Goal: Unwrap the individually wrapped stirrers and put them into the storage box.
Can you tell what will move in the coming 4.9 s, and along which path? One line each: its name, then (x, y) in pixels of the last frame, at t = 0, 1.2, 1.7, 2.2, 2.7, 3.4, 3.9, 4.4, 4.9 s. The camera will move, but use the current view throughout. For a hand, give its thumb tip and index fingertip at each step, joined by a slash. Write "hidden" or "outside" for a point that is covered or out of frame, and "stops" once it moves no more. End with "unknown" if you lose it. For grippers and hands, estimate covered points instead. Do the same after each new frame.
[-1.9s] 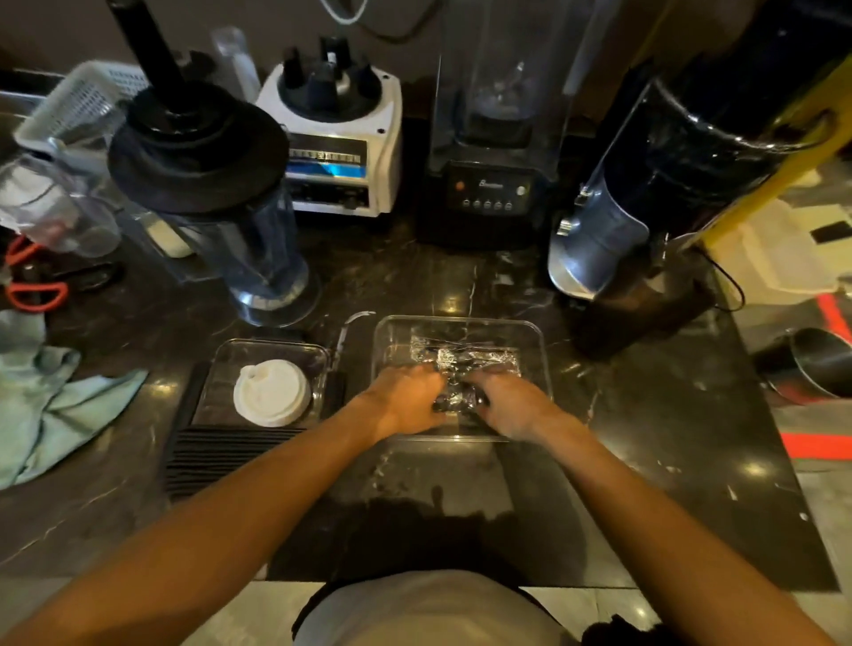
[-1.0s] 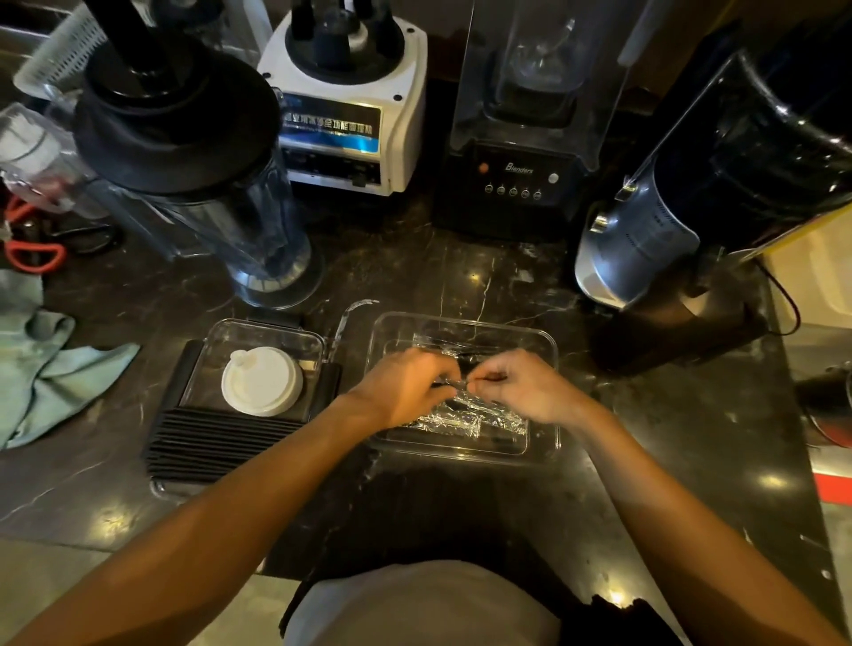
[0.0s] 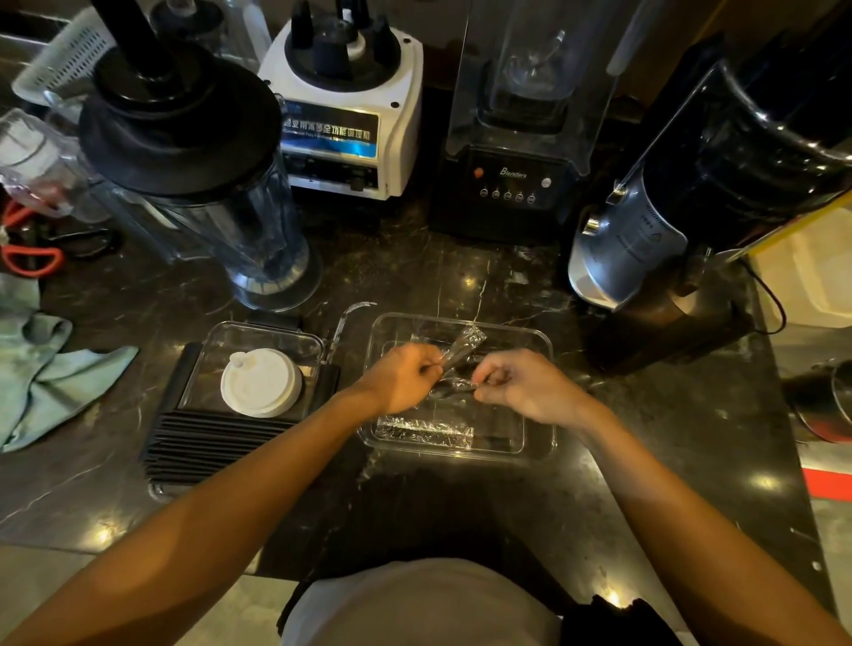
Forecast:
bunch of plastic-wrapped black stirrers: (450, 366) (432, 345) (452, 367) (453, 378) (449, 383) (428, 380) (423, 377) (434, 391) (423, 385)
left hand: (438, 369)/(440, 384) (425, 356)/(437, 348) (442, 377)/(456, 365) (444, 386)/(461, 377) (438, 387)/(454, 374) (436, 394)/(436, 376) (428, 388)/(432, 376) (458, 385)/(458, 392) (429, 392)/(438, 391)
right hand: (474, 393)/(474, 384) (465, 431)/(462, 432) (501, 355)/(494, 353) (486, 353)/(486, 345) (493, 351)/(494, 341) (486, 395)/(485, 369) (479, 376)/(484, 390) (470, 387)/(467, 389) (471, 394)/(474, 361)

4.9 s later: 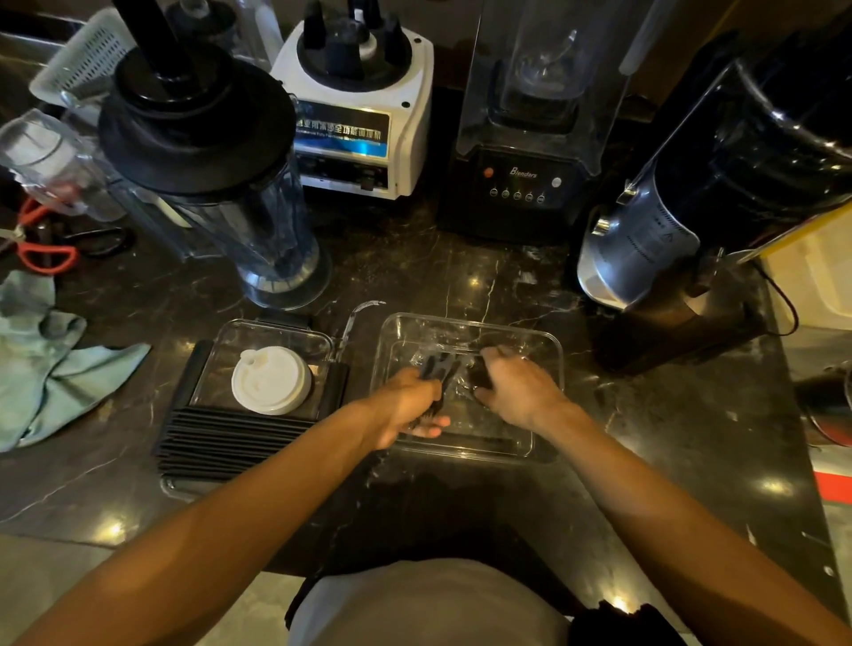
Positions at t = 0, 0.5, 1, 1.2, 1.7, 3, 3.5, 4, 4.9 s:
bunch of plastic-wrapped black stirrers: (433, 384) (416, 377) (451, 374) (455, 371) (453, 371) (464, 362) (469, 364) (449, 375) (449, 375)
left hand: (439, 391)/(447, 389) (438, 371)/(440, 375) (450, 361)/(458, 360) (460, 358)/(466, 365) (452, 360)/(460, 356) (452, 361)/(461, 360) (465, 383)/(475, 372) (457, 372)/(476, 373) (453, 387)/(472, 378)
right hand: (480, 393)/(483, 361) (477, 402)/(481, 399) (481, 387)/(501, 393) (478, 390)/(494, 393) (481, 380)/(482, 382) (512, 354)/(502, 340) (507, 335)/(499, 322) (502, 372)/(487, 373) (517, 356)/(510, 366)

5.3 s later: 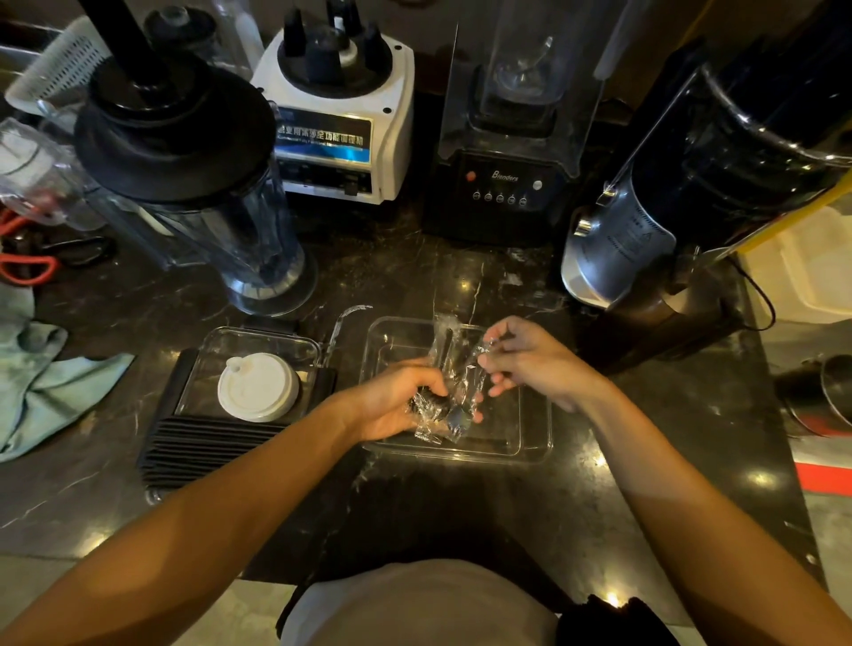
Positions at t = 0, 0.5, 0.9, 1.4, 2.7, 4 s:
bunch of plastic-wrapped black stirrers: (449, 382) (459, 391) (458, 385) (456, 377) (461, 368) (458, 370)
left hand: (447, 393)/(471, 385) (452, 418)/(461, 402) (434, 407)/(448, 360) (436, 390)/(439, 357) (426, 379)/(432, 363) (433, 411)/(423, 400)
right hand: (480, 365)/(483, 350) (475, 418)/(461, 353) (473, 402)/(481, 377) (470, 396)/(476, 367) (478, 395)/(482, 402) (482, 407)/(479, 413)

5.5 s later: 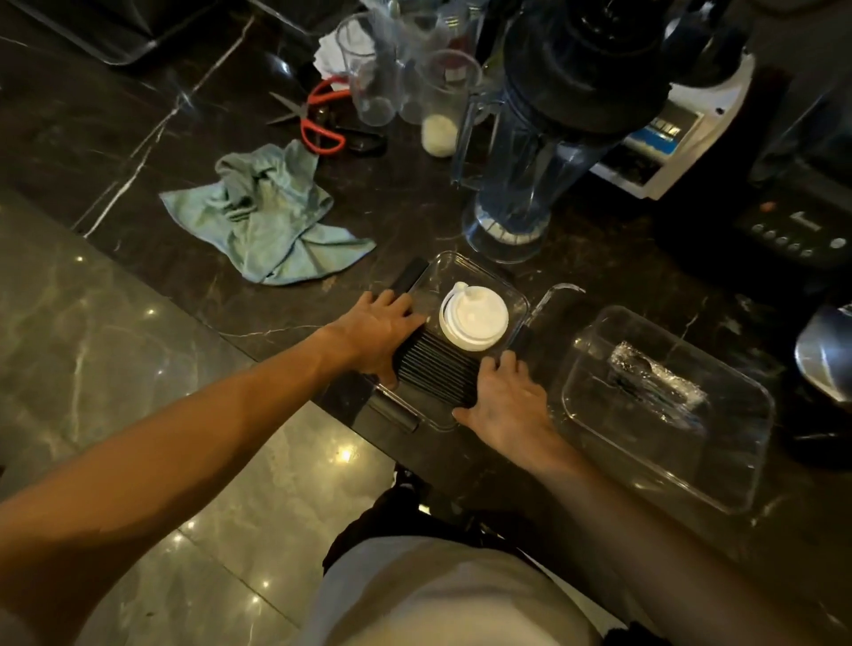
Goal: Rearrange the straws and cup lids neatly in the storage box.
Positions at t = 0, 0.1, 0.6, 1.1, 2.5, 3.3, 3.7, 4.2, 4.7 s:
bundle of black straws: (437, 368) (438, 368) (436, 372) (480, 363) (640, 435) (646, 434) (647, 431) (652, 430) (668, 428)
left hand: (394, 384)/(427, 319) (394, 381)/(425, 323) (415, 378)/(422, 359) (463, 367)/(469, 348) (603, 433)/(623, 417) (623, 430)/(642, 402) (621, 425)/(636, 402) (626, 409)/(638, 392) (549, 270)/(544, 259)
right hand: (453, 408)/(484, 366) (454, 407)/(480, 368) (453, 395)/(470, 371) (503, 383)/(509, 360) (665, 468)/(663, 450) (665, 453)/(662, 420) (673, 447)/(670, 420) (678, 428)/(678, 420) (608, 289)/(615, 287)

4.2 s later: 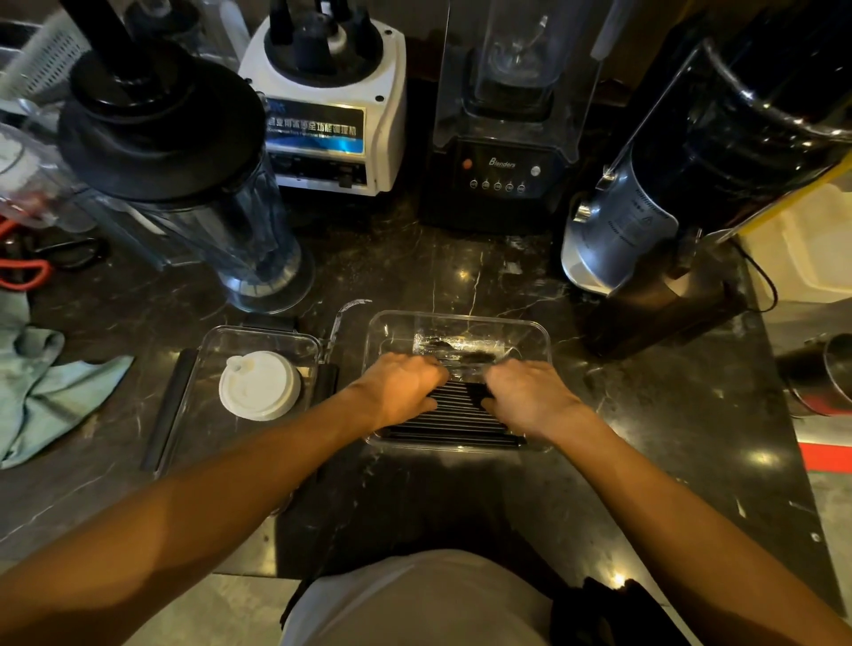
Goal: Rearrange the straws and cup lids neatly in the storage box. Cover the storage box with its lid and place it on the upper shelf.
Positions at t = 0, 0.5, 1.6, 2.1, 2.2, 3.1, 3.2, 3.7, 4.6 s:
stack of white cup lids: (260, 385) (260, 385) (243, 361) (456, 326) (488, 343) (440, 388) (431, 394) (408, 400) (403, 399)
left hand: (437, 400)/(446, 376) (280, 321)/(276, 309) (228, 357)/(220, 358) (446, 331)/(427, 325) (479, 342)/(459, 338) (430, 379)/(419, 377) (424, 378)/(415, 370) (402, 368)/(405, 352) (189, 399)/(144, 393)
right hand: (482, 396)/(483, 386) (334, 317)/(343, 310) (256, 347)/(276, 346) (482, 314)/(485, 311) (514, 328)/(517, 318) (448, 376)/(457, 377) (442, 380)/(450, 383) (423, 384)/(434, 399) (245, 401)/(258, 385)

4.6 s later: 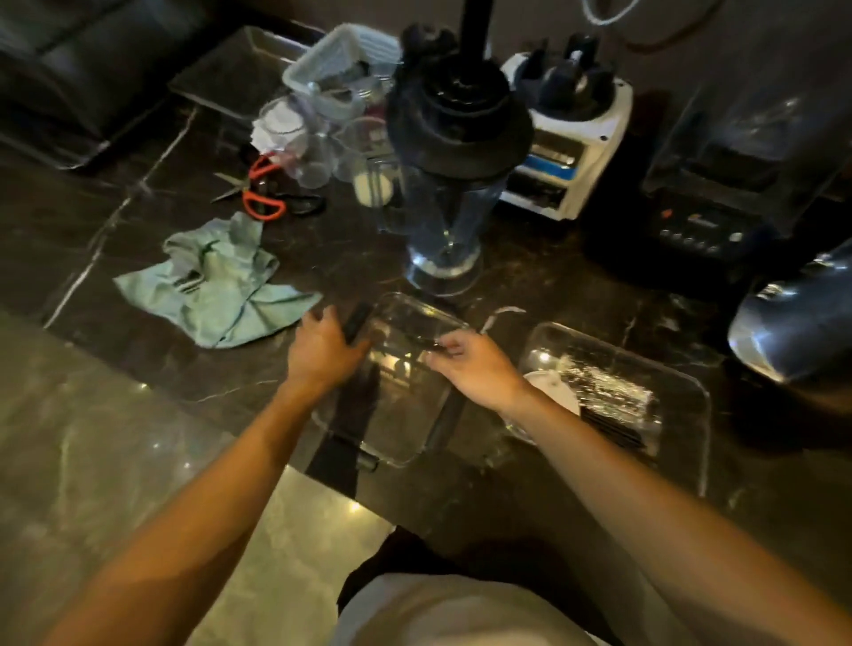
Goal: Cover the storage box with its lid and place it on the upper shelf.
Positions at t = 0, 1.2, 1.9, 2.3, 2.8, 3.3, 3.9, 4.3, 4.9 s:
clear box lid with black latches: (391, 380) (419, 371) (502, 318) (612, 309) (650, 334) (625, 376) (601, 412) stops
left hand: (372, 341)/(335, 325) (392, 328)/(377, 349) (543, 241)/(545, 262) (507, 222)/(498, 247) (551, 280)/(562, 280) (545, 341)/(544, 331) (528, 363)/(515, 368) (522, 359)/(507, 373) (523, 359)/(517, 371)
right hand: (426, 356)/(431, 348) (422, 396)/(431, 374) (577, 381)/(569, 365) (732, 367)/(703, 355) (783, 399)/(779, 348) (759, 430)/(755, 395) (719, 436)/(728, 438) (721, 436)/(714, 446) (727, 439)/(710, 453)

